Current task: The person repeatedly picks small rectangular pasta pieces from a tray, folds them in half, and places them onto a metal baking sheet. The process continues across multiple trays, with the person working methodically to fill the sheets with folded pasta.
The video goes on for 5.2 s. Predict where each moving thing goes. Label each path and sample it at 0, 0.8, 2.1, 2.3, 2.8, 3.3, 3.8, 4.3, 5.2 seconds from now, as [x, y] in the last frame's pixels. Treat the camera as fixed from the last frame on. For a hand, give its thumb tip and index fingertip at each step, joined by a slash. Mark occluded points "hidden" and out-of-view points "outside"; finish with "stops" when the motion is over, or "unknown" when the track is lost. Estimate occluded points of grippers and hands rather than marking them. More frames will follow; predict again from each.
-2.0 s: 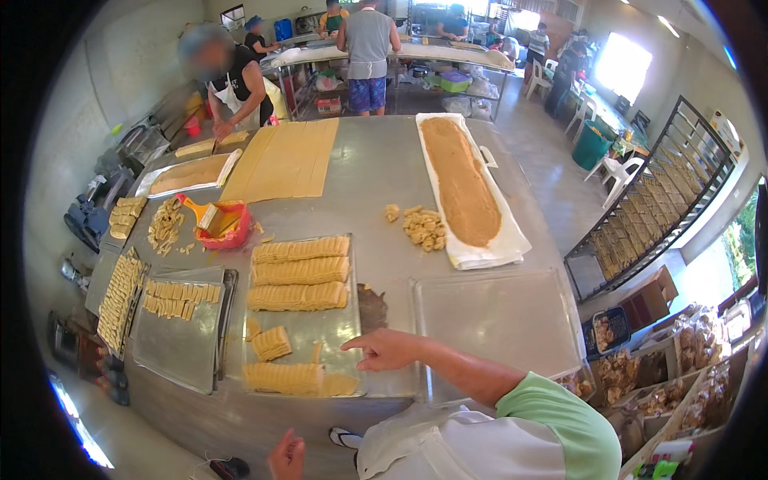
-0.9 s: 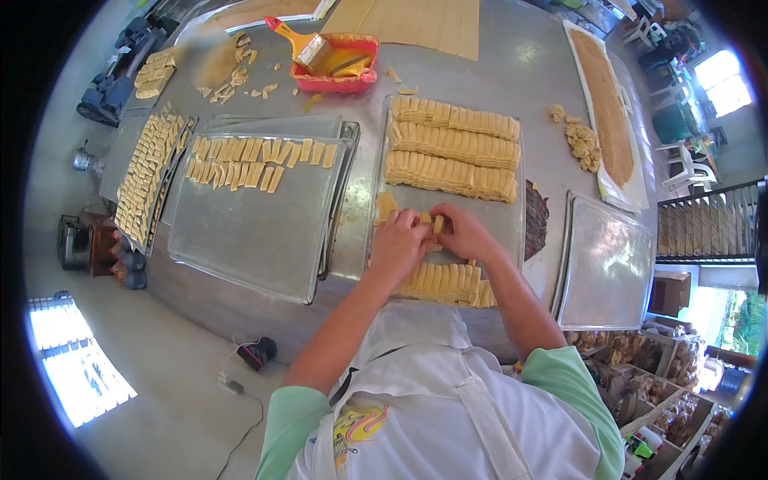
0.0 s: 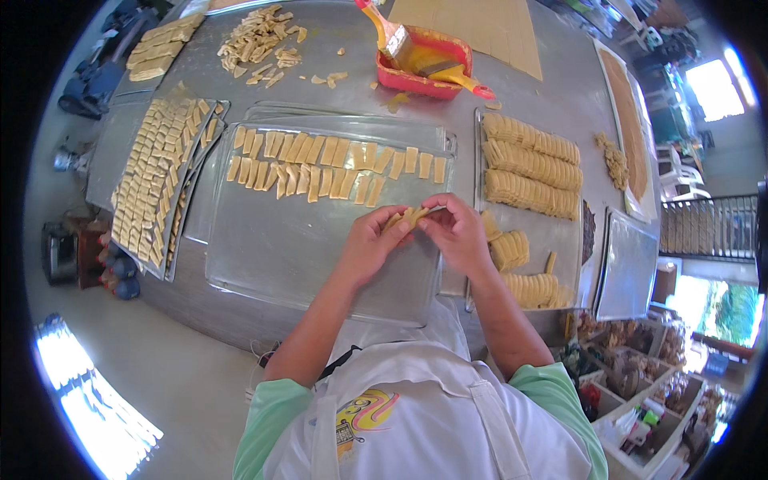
bunch of yellow pasta pieces: [410, 217] [374, 207] [410, 209] [426, 210] [416, 195] stops
bunch of yellow pasta pieces: hidden hidden hidden hidden [517, 247] [515, 248] [500, 225] [407, 215] [374, 232]
left hand: [405, 221]/[408, 211] [383, 217]/[388, 199] [405, 223]/[412, 206] [415, 225]/[418, 205] [446, 238]/[451, 223] [499, 263]/[505, 255] [502, 230]/[498, 219] [401, 223]/[402, 207] [375, 226]/[380, 219]
right hand: [422, 227]/[424, 211] [386, 219]/[393, 203] [424, 210]/[429, 194] [430, 203]/[430, 189] [525, 246]/[524, 224] [518, 260]/[522, 239] [500, 234]/[507, 218] [415, 229]/[423, 218] [379, 247]/[388, 241]

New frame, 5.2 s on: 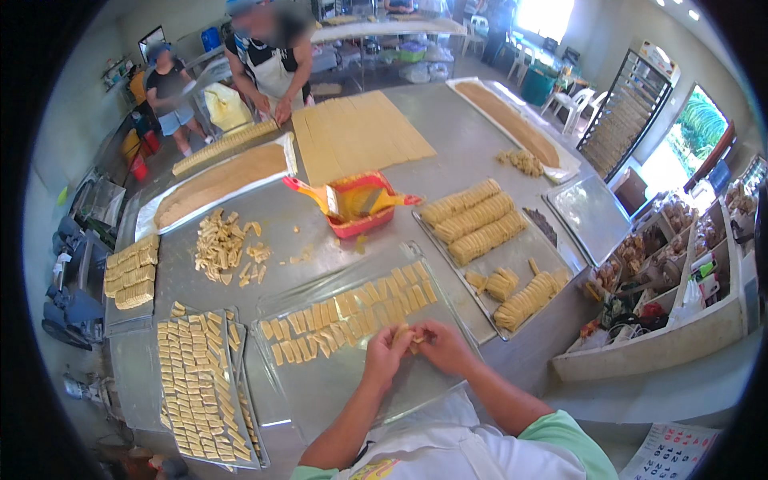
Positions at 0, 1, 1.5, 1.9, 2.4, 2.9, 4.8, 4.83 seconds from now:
bunch of yellow pasta pieces: [408, 337] [393, 325] [319, 378] [270, 406] [269, 401] [287, 386] [291, 375] [291, 375]
left hand: [407, 331]/[406, 326] [385, 328]/[385, 321] [315, 379]/[317, 366] [269, 407]/[270, 396] [269, 401]/[271, 392] [287, 389]/[291, 382] [440, 327]/[434, 318] [443, 326]/[436, 317]
right hand: [417, 346]/[420, 337] [412, 324]/[402, 310] [350, 353]/[350, 345] [302, 377]/[302, 368] [306, 376]/[306, 360] [296, 392]/[293, 378] [501, 290]/[489, 276] [501, 290]/[491, 276]

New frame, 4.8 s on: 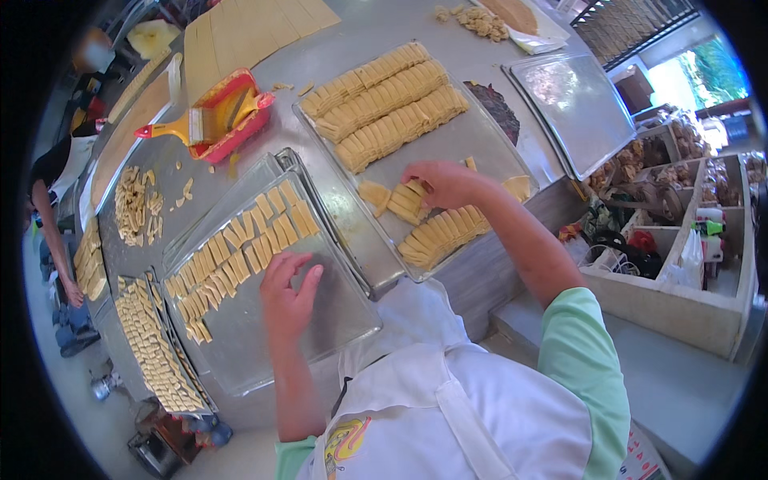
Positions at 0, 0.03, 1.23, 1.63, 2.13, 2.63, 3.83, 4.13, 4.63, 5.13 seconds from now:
bunch of yellow pasta pieces: [418, 188] [417, 189] [237, 313] [205, 353] [199, 353] [199, 359] [201, 348] [203, 343] [205, 327] [221, 337]
left hand: [314, 273]/[306, 261] [318, 272]/[309, 260] [246, 312]/[244, 299] [213, 353]/[210, 340] [206, 353]/[205, 341] [204, 359]/[204, 346] [206, 351]/[205, 336] [209, 344]/[208, 329] [210, 325]/[209, 312] [222, 332]/[225, 319]
right hand: [424, 202]/[407, 183] [424, 202]/[408, 182] [253, 304]/[243, 294] [217, 350]/[209, 338] [223, 318]/[217, 310] [222, 323]/[220, 313] [225, 334]/[227, 330] [225, 323]/[224, 318] [228, 312]/[223, 304] [238, 313]/[235, 301]

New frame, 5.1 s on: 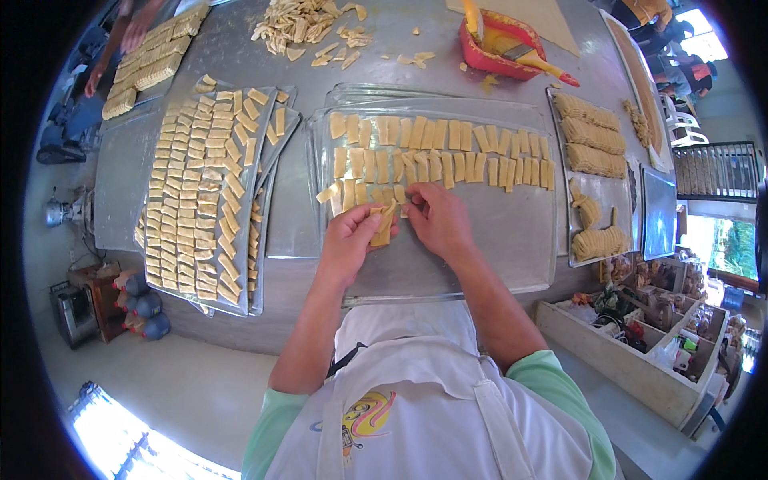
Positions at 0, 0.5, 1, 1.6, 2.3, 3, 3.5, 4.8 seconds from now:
bunch of yellow pasta pieces: [383, 223] [391, 230] [386, 214] [423, 215] [400, 202] stops
left hand: [384, 218]/[386, 206] [391, 229]/[395, 215] [387, 214]/[390, 204] [419, 228]/[422, 208] [427, 234]/[428, 213] [657, 396]/[673, 370] [624, 254]/[625, 242] [553, 217]/[542, 204]
right hand: [412, 208]/[414, 194] [421, 208]/[423, 190] [431, 214]/[431, 197] [441, 205]/[439, 192] [458, 204]/[461, 188] [575, 211]/[574, 188] [565, 211]/[564, 189] [562, 214]/[570, 207]

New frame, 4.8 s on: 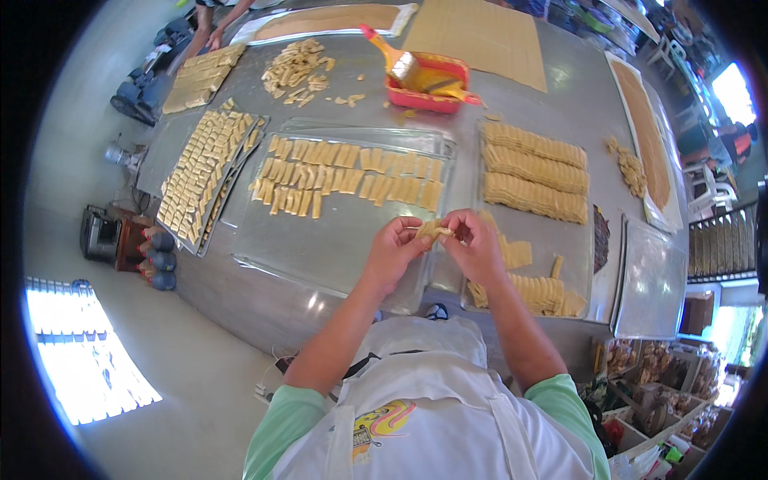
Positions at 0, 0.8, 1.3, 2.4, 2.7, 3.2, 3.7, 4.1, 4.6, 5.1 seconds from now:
bunch of yellow pasta pieces: [432, 229] [314, 214] [314, 217] [332, 233] [344, 231] [348, 211] stops
bunch of yellow pasta pieces: hidden hidden hidden hidden hidden [492, 246] [497, 251] [498, 249] [508, 230] [381, 226]
left hand: [424, 237]/[421, 225] [323, 230]/[329, 213] [323, 218]/[334, 213] [342, 237]/[352, 229] [349, 236]/[362, 224] [353, 236]/[363, 227] [456, 275]/[461, 260] [481, 261]/[477, 253] [486, 240]/[486, 230] [378, 229]/[382, 219]
right hand: [445, 239]/[451, 231] [335, 220]/[339, 208] [344, 216]/[348, 203] [369, 218]/[374, 206] [359, 235]/[365, 223] [429, 226]/[437, 215] [496, 260]/[497, 238] [493, 258]/[498, 237] [499, 243]/[502, 220] [394, 247]/[399, 237]

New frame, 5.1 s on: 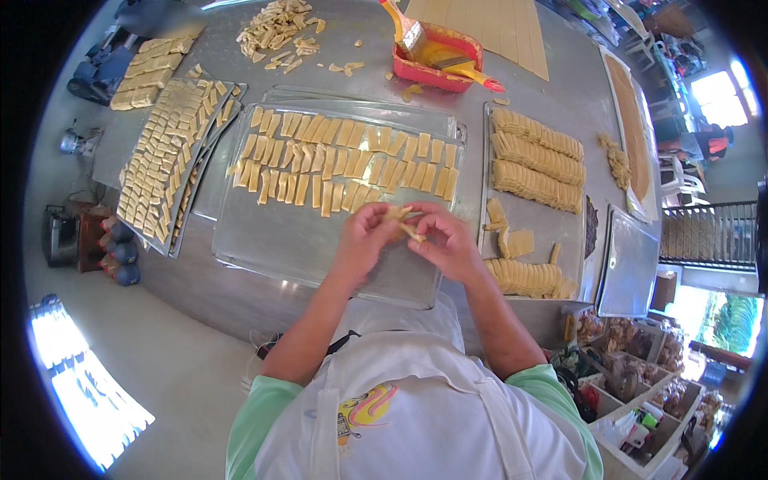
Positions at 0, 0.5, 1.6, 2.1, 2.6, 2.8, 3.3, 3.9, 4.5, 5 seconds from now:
bunch of yellow pasta pieces: [404, 221] [364, 216] [398, 235] [384, 215] [432, 213] [418, 209] stops
bunch of yellow pasta pieces: hidden hidden hidden [504, 241] [504, 241] [505, 239] [506, 233] [429, 232] [296, 227] [222, 231]
left hand: [391, 219]/[391, 206] [367, 221]/[371, 203] [392, 227]/[395, 219] [379, 210]/[386, 200] [417, 237]/[422, 225] [418, 231]/[421, 221] [480, 247]/[478, 228] [419, 244]/[416, 233] [291, 232]/[297, 223] [216, 231]/[223, 218]
right hand: [413, 240]/[419, 229] [392, 216]/[398, 197] [409, 230]/[407, 217] [427, 219]/[430, 205] [439, 216]/[445, 201] [482, 225]/[492, 211] [505, 240]/[507, 219] [434, 239]/[435, 220] [453, 215]/[463, 211] [423, 224]/[428, 213]

